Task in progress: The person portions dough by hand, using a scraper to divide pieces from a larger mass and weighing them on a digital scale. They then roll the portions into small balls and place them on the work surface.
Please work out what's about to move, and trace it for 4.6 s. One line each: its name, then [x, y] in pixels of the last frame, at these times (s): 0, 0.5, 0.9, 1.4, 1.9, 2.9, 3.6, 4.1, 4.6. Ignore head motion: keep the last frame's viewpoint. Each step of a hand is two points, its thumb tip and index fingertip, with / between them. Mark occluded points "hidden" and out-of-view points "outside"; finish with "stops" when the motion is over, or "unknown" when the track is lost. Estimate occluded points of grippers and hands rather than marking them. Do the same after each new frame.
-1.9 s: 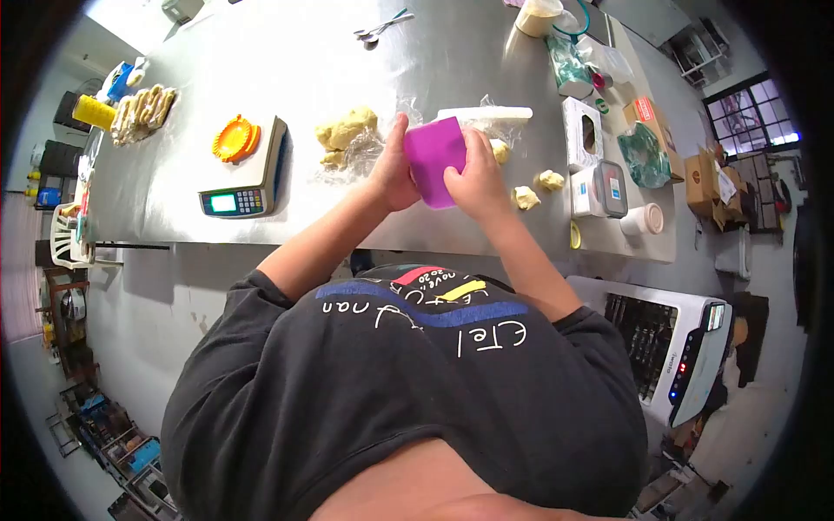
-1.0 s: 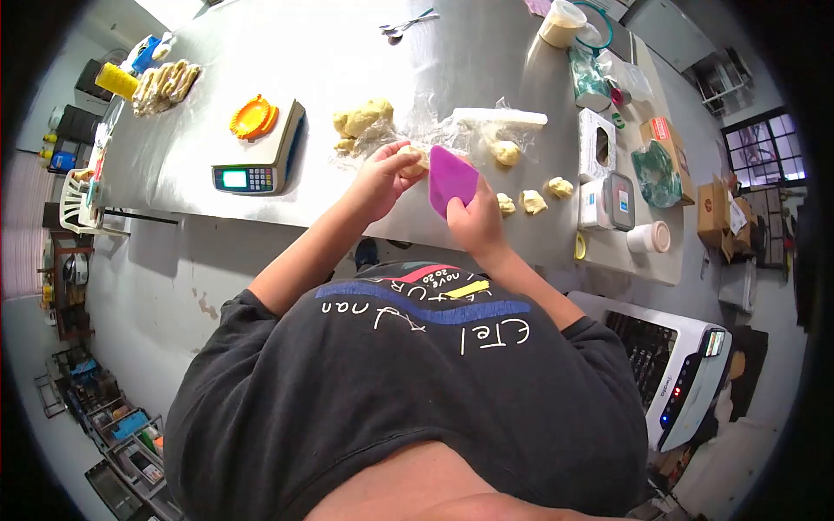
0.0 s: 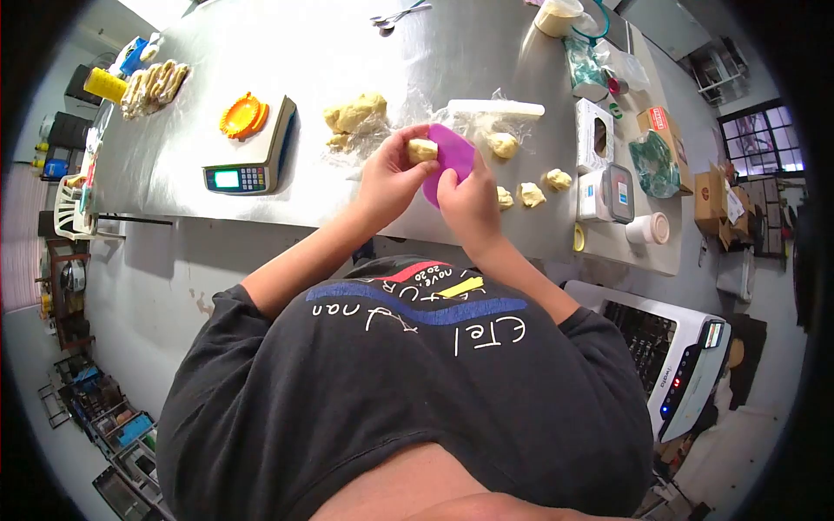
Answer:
purple plastic dough scraper: [450, 159] [411, 153] [415, 189] [411, 200] stops
small dough portion: [422, 150] [320, 128] [234, 111] hidden hidden hidden hidden hidden [236, 104]
left hand: [436, 164]/[430, 131] [326, 131]/[325, 119] [239, 113]/[230, 101] [226, 161]/[234, 157] [258, 214]/[256, 183] [263, 213]/[255, 181] [266, 215]/[258, 183] [250, 191]/[236, 182] [228, 93]/[225, 94]
right hand: [450, 172]/[455, 139] [418, 159]/[414, 142] [419, 185]/[419, 174] [415, 197]/[414, 187] [412, 188]/[411, 179] [416, 193]/[410, 186] [417, 193]/[413, 189] [413, 192]/[408, 188] [420, 194]/[414, 189]

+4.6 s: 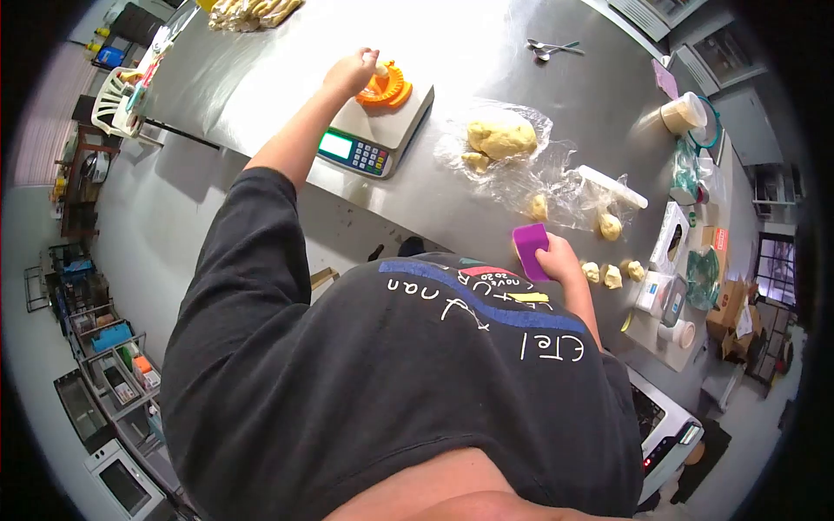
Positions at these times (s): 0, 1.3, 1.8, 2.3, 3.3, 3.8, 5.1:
purple plastic dough scraper: [532, 250] [528, 222] [509, 183] [498, 194] [513, 229] [530, 232] [543, 146]
small dough scrap: [476, 162] [476, 162] [481, 159] [479, 157] [454, 160] hidden hidden
left hand: [378, 54]/[367, 52] [477, 222]/[480, 210] [479, 169]/[486, 152] [479, 179]/[490, 162] [453, 166]/[459, 162] [358, 70]/[354, 95] [516, 135]/[512, 113]
right hand: [541, 251]/[534, 241] [537, 230]/[530, 212] [523, 185]/[519, 168] [506, 194]/[494, 177] [523, 235]/[519, 206] [540, 239]/[535, 218] [549, 141]/[551, 135]

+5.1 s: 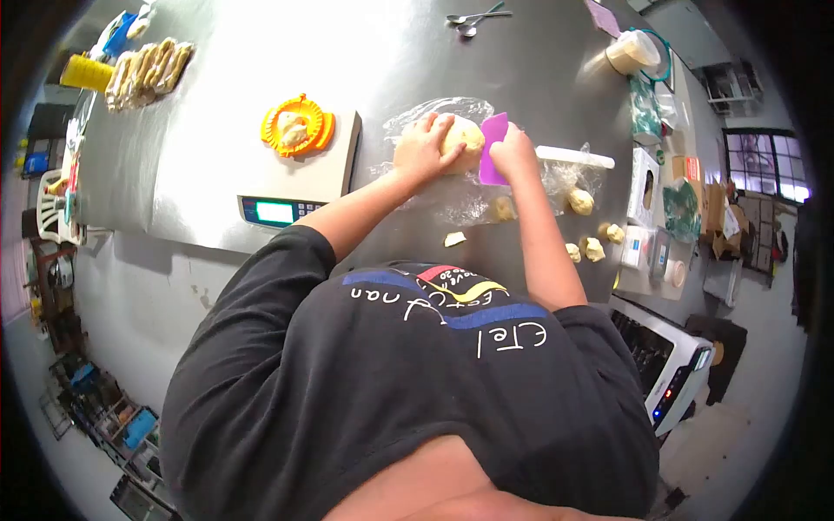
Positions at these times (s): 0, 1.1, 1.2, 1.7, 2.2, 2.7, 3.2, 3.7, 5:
purple plastic dough scraper: [494, 148] [483, 139] [486, 140] [503, 136] [465, 140] [500, 154] [506, 174] [490, 177] [448, 172]
large mass of yellow dough: [452, 142] [448, 142] [449, 142] [447, 146] [442, 149] stops
cut chunk of dough: hidden hidden hidden hidden [441, 169] [408, 186] [418, 179] [443, 142] hidden
left hand: [462, 145]/[450, 119] [460, 147]/[445, 117] [459, 148]/[445, 119] [458, 156]/[438, 127] [430, 90]/[488, 117] [418, 152]/[432, 152] [410, 124]/[410, 159] [427, 141]/[429, 124] [428, 176]/[434, 159]
right hand: [499, 143]/[500, 131] [486, 123]/[487, 124] [486, 126]/[486, 124] [513, 127]/[514, 121] [477, 128]/[486, 111] [514, 143]/[522, 132] [518, 163]/[524, 155] [491, 190]/[501, 158] [450, 190]/[450, 156]

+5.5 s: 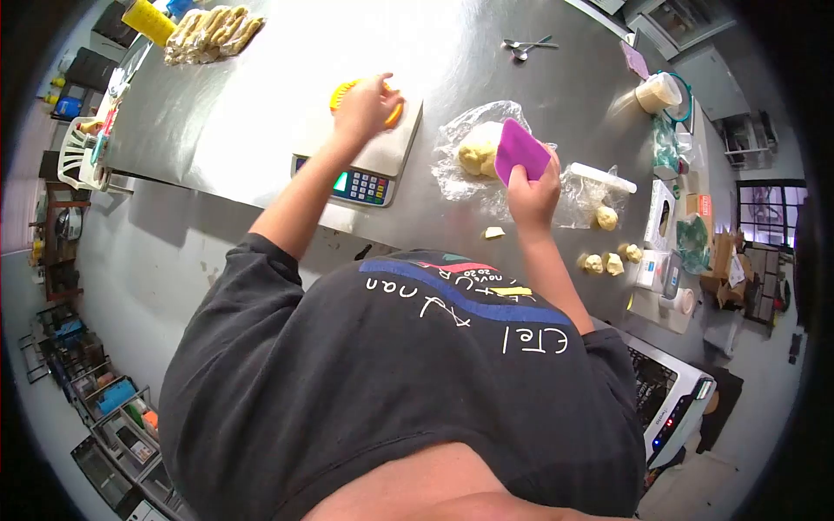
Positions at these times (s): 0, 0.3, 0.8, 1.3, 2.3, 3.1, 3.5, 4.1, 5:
purple plastic dough scraper: [520, 152] [517, 155] [509, 160] [485, 167] [483, 181] [492, 181] [494, 177] [503, 171] [489, 180]
left hand: [400, 98]/[390, 82] [363, 85]/[355, 79] [304, 84]/[315, 88] [327, 95]/[333, 93] [440, 159]/[451, 153] [469, 169]/[478, 161] [474, 177]/[478, 167] [360, 88]/[358, 79] [303, 110]/[319, 104]
right hand: [522, 167]/[530, 142] [519, 168]/[527, 145] [511, 171]/[514, 151] [489, 178]/[486, 158] [486, 198]/[479, 175] [489, 193]/[493, 176] [488, 190]/[491, 166] [506, 182]/[508, 155] [492, 185]/[489, 163]

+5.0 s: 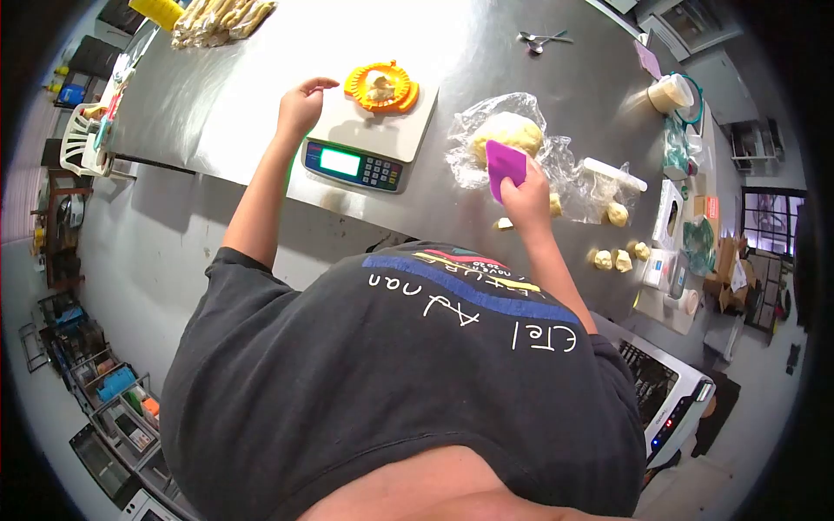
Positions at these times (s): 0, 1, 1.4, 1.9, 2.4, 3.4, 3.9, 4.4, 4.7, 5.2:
purple plastic dough scraper: [506, 169] [496, 170] [468, 171] [475, 172] [487, 172] stops
small dough portion: [380, 87] [380, 87] [385, 84] [393, 93] [403, 104] hidden hidden [577, 259] stops
small dough wedge: [504, 223] [504, 223] [504, 223] [504, 223] [504, 223] hidden hidden [513, 219] [467, 171] [380, 97]
clear plastic wrap sheet: [554, 173] [554, 173] [554, 173] [554, 173] [554, 173] [554, 173] [554, 173] [548, 181] [563, 189] [558, 212]
left hand: [318, 91]/[334, 86] [322, 103]/[337, 98] [396, 65]/[379, 59] [405, 84]/[393, 84] [400, 89]/[416, 81] [588, 198]/[590, 220] [518, 235]/[520, 218] [518, 221]/[518, 215] [424, 122]/[423, 113] [473, 157]/[480, 125]
right hand: [510, 175]/[508, 153] [505, 179]/[500, 155] [481, 172]/[472, 157] [486, 180]/[489, 151] [555, 180]/[567, 151] [602, 239]/[602, 241] [573, 259]/[578, 255] [568, 201]/[571, 174] [573, 226]/[570, 228] [558, 254]/[547, 251]

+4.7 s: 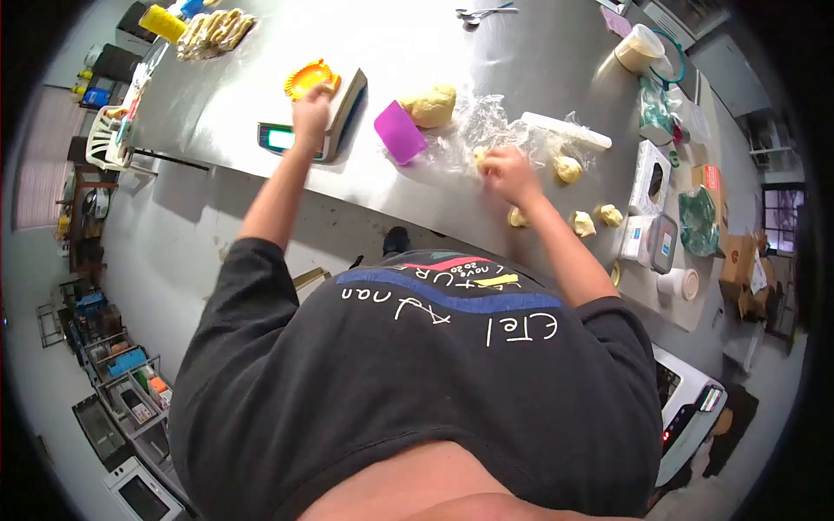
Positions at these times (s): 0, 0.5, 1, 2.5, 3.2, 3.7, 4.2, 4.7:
purple plastic dough scraper: [399, 133] [400, 133] [420, 118] [504, 151] [477, 156] [463, 155] [472, 164] [486, 168]
small dough wedge: [374, 132] [308, 83] [308, 83] [308, 83] [308, 83] [308, 83] [308, 83] hidden
small rounded dough lump: [481, 158] [481, 158] hidden [466, 130] [468, 169] [462, 170] [451, 162] [465, 166]
clear plastic wrap sheet: [477, 137] [469, 160] [469, 148] stops
left hand: [324, 94]/[328, 88] [380, 119]/[385, 90] [406, 102]/[407, 99] [472, 133]/[463, 121] [470, 183]/[461, 164] [469, 180]/[462, 166] [457, 174]/[447, 162] [313, 78]/[280, 82]
right hand: [491, 174]/[487, 176] [476, 205]/[465, 204] [443, 147]/[450, 111] [507, 163]/[510, 150] [485, 170]/[485, 151] [468, 168]/[472, 160] [480, 167]/[474, 150] [491, 175]/[493, 152]

